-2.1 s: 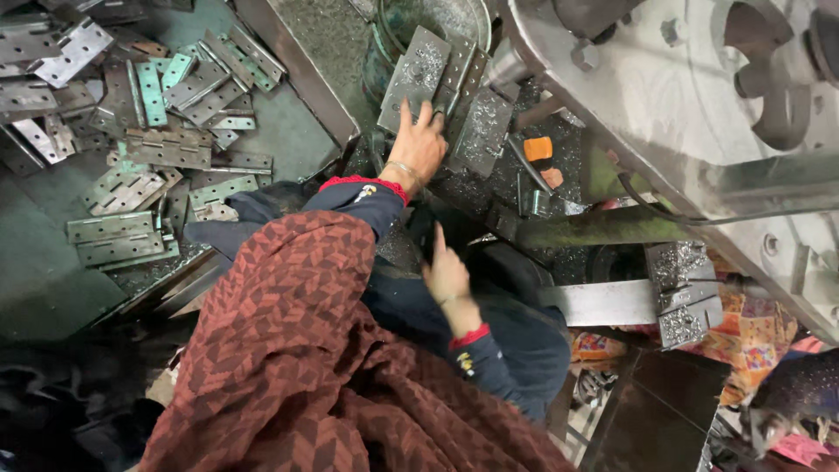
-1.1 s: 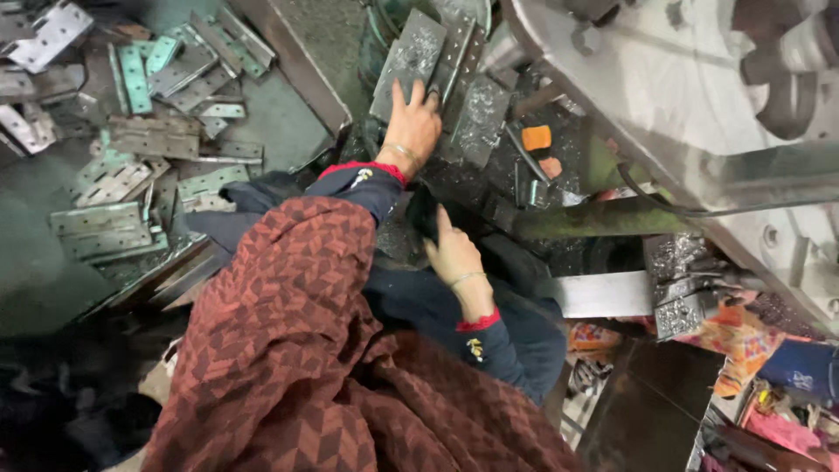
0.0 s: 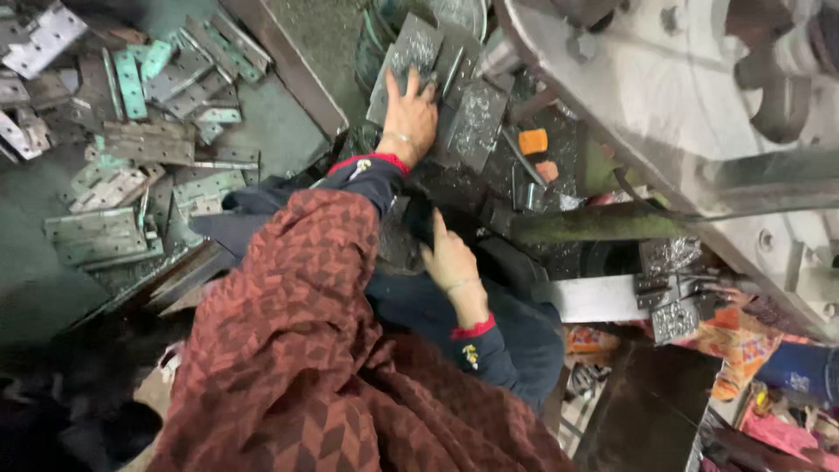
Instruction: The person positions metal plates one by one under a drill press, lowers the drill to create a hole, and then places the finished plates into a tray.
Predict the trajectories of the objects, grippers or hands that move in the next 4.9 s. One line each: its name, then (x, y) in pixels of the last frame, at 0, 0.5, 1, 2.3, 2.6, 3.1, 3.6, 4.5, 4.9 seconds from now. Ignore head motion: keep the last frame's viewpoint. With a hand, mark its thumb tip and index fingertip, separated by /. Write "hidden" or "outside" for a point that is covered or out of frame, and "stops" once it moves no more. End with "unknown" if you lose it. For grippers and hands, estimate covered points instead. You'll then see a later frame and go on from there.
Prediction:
steel butt hinge: (452, 72) (457, 71) (424, 146) (425, 135) (430, 118) (433, 106) (441, 95) (450, 67) hidden
black-handled drill feed lever: (419, 220) (417, 237) (418, 234) (420, 230) (420, 230) (414, 235) (414, 240) (404, 244) (424, 252)
left hand: (435, 115)/(432, 99) (439, 115)/(432, 100) (409, 190)/(401, 183) (425, 170)/(415, 151) (423, 145)/(419, 134) (422, 142)/(418, 132) (425, 125)/(422, 117) (435, 110)/(429, 98) (403, 114)/(401, 81)
right hand: (424, 250)/(441, 210) (417, 266)/(438, 223) (425, 261)/(437, 218) (433, 182)/(434, 151) (430, 238)/(446, 201) (414, 262)/(434, 220) (415, 268)/(435, 222) (404, 270)/(424, 228) (428, 252)/(445, 221)

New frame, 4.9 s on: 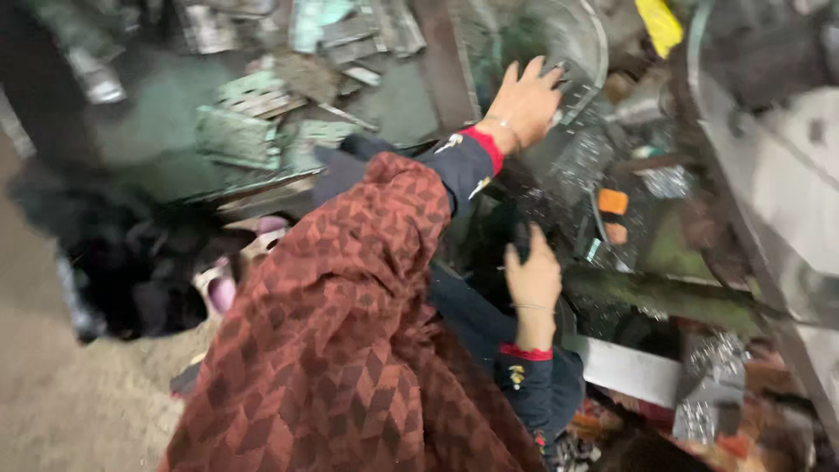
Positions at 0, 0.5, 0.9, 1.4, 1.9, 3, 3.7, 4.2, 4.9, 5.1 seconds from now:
steel butt hinge: (321, 142) (330, 129) (340, 132) (393, 65) (571, 112) (582, 102) (584, 107) (591, 97) (598, 93) (594, 90)
black-handled drill feed lever: (520, 239) (502, 227) (500, 227) (519, 224) (529, 225) (505, 227) (503, 230) (499, 230) (500, 232) (507, 218)
left hand: (542, 117)/(552, 89) (321, 140)/(320, 130) (331, 148)/(330, 126) (394, 77)/(393, 42) (540, 175)/(544, 164) (548, 156)/(546, 143) (550, 158)/(543, 147) (554, 154)/(548, 144) (553, 140)/(550, 135) (554, 134)/(551, 129)
right hand: (509, 246)/(534, 225) (508, 242)/(528, 221) (507, 242)/(528, 219) (509, 241)/(532, 219) (509, 242)/(533, 221) (481, 257)/(519, 226) (482, 253)/(520, 226) (478, 250)/(514, 226) (478, 251)/(515, 227) (493, 251)/(521, 223)

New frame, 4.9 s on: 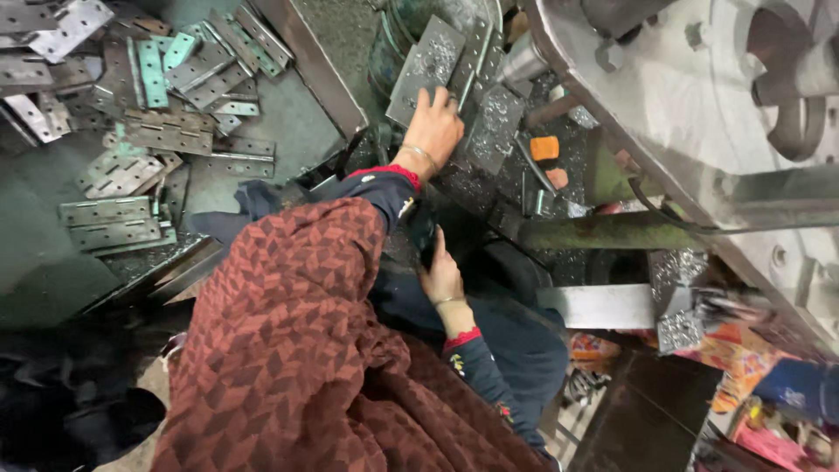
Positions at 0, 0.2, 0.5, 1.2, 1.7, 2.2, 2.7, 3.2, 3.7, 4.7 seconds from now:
steel butt hinge: (478, 63) (475, 60) (477, 63) (465, 74) (446, 137) (446, 139) (484, 138) (446, 120) (451, 105) (457, 92)
left hand: (447, 127)/(444, 122) (447, 120)/(444, 115) (447, 121)/(445, 114) (449, 114)/(445, 100) (426, 182)/(421, 172) (447, 162)/(445, 147) (444, 127)/(452, 93) (434, 145)/(433, 134) (444, 142)/(436, 127) (442, 122)/(439, 113)
right hand: (414, 259)/(443, 223) (429, 254)/(448, 218) (411, 265)/(439, 229) (412, 264)/(437, 225) (431, 253)/(450, 215) (431, 246)/(452, 215) (491, 174)/(509, 146) (444, 214)/(459, 182) (425, 262)/(447, 221) (422, 261)/(444, 219)

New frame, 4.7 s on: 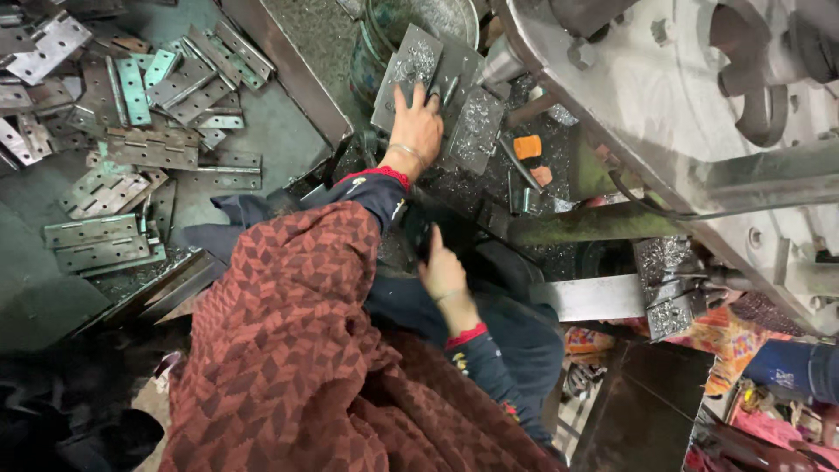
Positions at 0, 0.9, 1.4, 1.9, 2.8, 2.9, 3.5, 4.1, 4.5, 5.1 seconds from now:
steel butt hinge: (447, 97) (452, 86) (456, 75) hidden hidden hidden hidden hidden hidden hidden
steel butt hinge: (96, 244) (96, 244) (96, 244) (96, 244) (88, 202) (86, 197) (96, 116) (456, 94) (463, 72) (451, 71)
black-handled drill feed lever: (419, 236) (426, 224) (416, 243) (431, 233) (424, 224) (424, 226) (424, 221) (433, 219) (432, 210) (424, 215)
left hand: (434, 127)/(430, 118) (436, 133)/(434, 119) (443, 124)/(439, 111) (289, 147)/(300, 123) (105, 194)/(87, 173) (93, 194)/(81, 171) (114, 135)/(102, 106) (446, 175)/(456, 151) (437, 141)/(428, 130) (434, 142)/(427, 129)
right hand: (421, 265)/(440, 222) (429, 256)/(447, 217) (411, 264)/(437, 226) (442, 246)/(456, 214) (433, 241)/(447, 209) (433, 242)/(448, 209) (428, 242)/(445, 210) (432, 239)/(446, 206) (432, 239)/(450, 202) (428, 248)/(442, 204)

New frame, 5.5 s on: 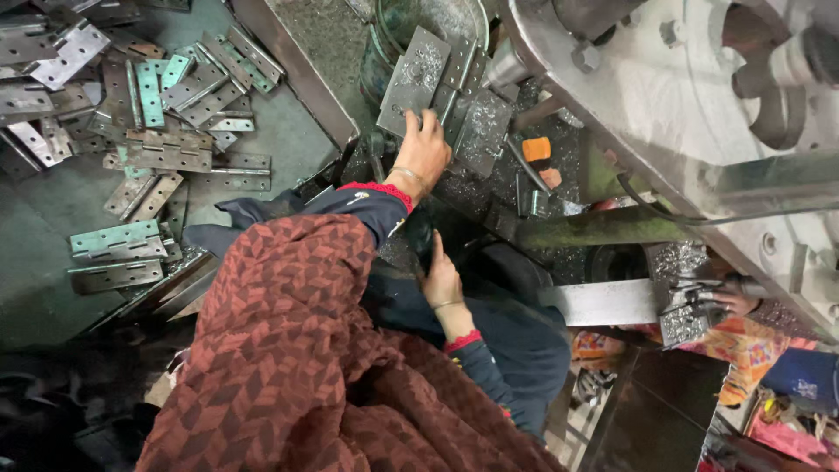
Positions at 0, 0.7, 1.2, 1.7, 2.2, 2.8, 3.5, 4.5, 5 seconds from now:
steel butt hinge: (458, 81) (459, 71) (452, 90) (465, 84) (438, 141) (438, 147) (446, 137) (446, 101) (451, 85)
black-handled drill feed lever: (422, 244) (426, 226) (425, 237) (416, 247) (425, 230) (426, 231) (433, 233) (418, 229) (421, 228)
left hand: (437, 150)/(432, 139) (438, 128)/(435, 120) (438, 127)/(435, 117) (444, 116)/(440, 103) (419, 178)/(415, 169) (430, 156)/(431, 146) (432, 142)/(429, 127) (434, 129)/(431, 120) (440, 113)/(437, 105)
right hand: (413, 266)/(439, 228) (426, 259)/(448, 218) (425, 264)/(445, 219) (414, 273)/(435, 235) (430, 257)/(443, 218) (432, 242)/(449, 214) (447, 180)/(445, 162) (421, 260)/(439, 217) (422, 262)/(441, 218)

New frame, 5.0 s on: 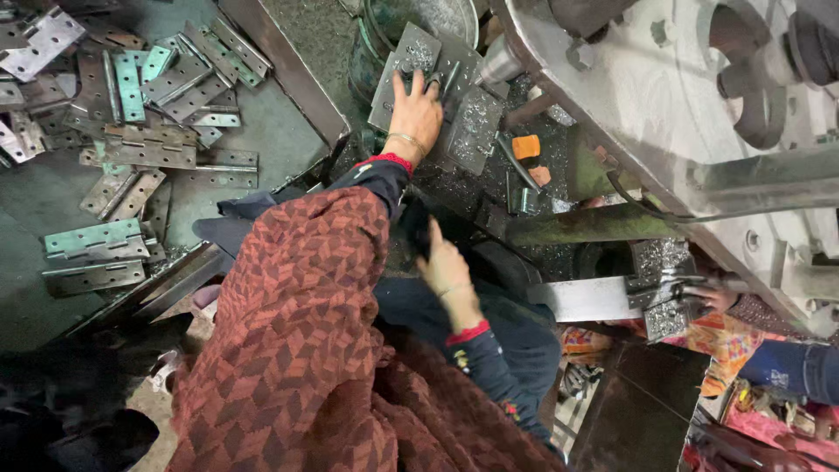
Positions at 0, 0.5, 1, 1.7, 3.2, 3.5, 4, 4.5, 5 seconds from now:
green-tinted steel hinge: (94, 241) (94, 241) (94, 241) (94, 241) (423, 124) (447, 94) (455, 78) (456, 71) (461, 58)
left hand: (436, 112)/(433, 104) (436, 129)/(433, 115) (439, 126)/(435, 116) (439, 114)/(435, 104) (420, 134)/(422, 115) (435, 174)/(440, 159) (435, 141)/(427, 126) (437, 129)/(431, 117) (434, 121)/(431, 111)
right hand: (418, 261)/(437, 217) (425, 262)/(440, 220) (429, 256)/(443, 214) (432, 248)/(446, 213) (424, 248)/(439, 212) stops

